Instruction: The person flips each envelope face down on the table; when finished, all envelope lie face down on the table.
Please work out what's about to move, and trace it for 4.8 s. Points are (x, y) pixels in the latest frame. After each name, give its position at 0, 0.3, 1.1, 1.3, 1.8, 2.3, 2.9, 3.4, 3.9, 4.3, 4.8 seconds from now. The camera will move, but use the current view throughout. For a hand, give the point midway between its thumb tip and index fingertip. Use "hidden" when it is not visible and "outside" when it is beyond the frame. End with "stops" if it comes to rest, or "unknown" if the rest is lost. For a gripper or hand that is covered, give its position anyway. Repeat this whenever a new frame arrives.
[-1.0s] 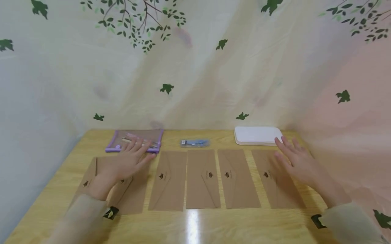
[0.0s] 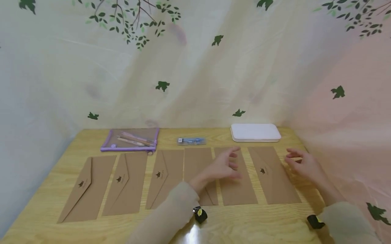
left hand: (242, 161) (252, 165) (259, 169) (260, 170) (261, 172) (262, 174) (264, 172) (262, 168) (262, 168) (260, 169) (258, 169)
right hand: (286, 154) (285, 158) (283, 162) (283, 162) (282, 163) stops

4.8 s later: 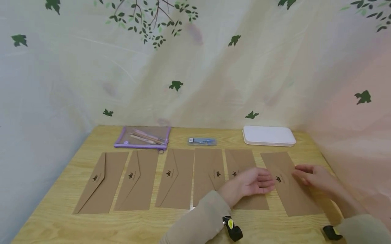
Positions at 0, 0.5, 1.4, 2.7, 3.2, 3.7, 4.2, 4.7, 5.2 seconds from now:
brown paper envelope: (289, 182) (288, 182) (286, 180) (283, 179) (280, 177) stops
left hand: (271, 173) (273, 173) (273, 170) (271, 172) (271, 171) (271, 170) (272, 168) (276, 166) (277, 169)
right hand: (294, 169) (297, 168) (298, 170) (292, 168) (291, 166) (289, 167) (286, 166) stops

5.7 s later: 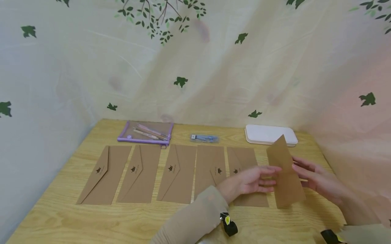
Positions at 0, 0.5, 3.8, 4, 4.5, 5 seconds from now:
brown paper envelope: (285, 173) (288, 173) (294, 181) stops
left hand: (279, 171) (277, 173) (286, 180) (280, 175) (244, 163) (239, 167)
right hand: (291, 162) (299, 165) (304, 180) (295, 168) (270, 160) (262, 162)

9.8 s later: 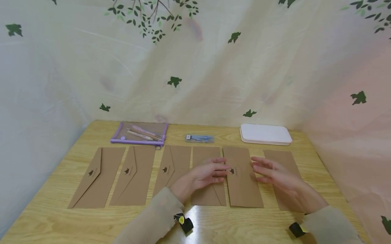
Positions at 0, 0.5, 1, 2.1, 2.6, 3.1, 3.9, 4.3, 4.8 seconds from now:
brown paper envelope: (243, 176) (243, 175) (244, 175) (243, 175) (242, 175) (238, 175) (245, 176) (249, 176) (253, 179)
left hand: (228, 163) (229, 163) (228, 162) (231, 165) (233, 165) (235, 167) (236, 167) (235, 167) (232, 165)
right hand: (253, 163) (254, 163) (254, 163) (252, 163) (251, 164) (241, 167) (249, 164) (257, 162) (260, 168)

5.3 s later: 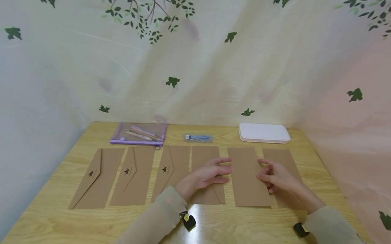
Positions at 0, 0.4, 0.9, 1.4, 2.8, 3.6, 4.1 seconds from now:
left hand: (232, 165) (233, 166) (233, 167) (231, 166) (193, 161) stops
right hand: (257, 169) (256, 169) (257, 169) (257, 167) (218, 162) stops

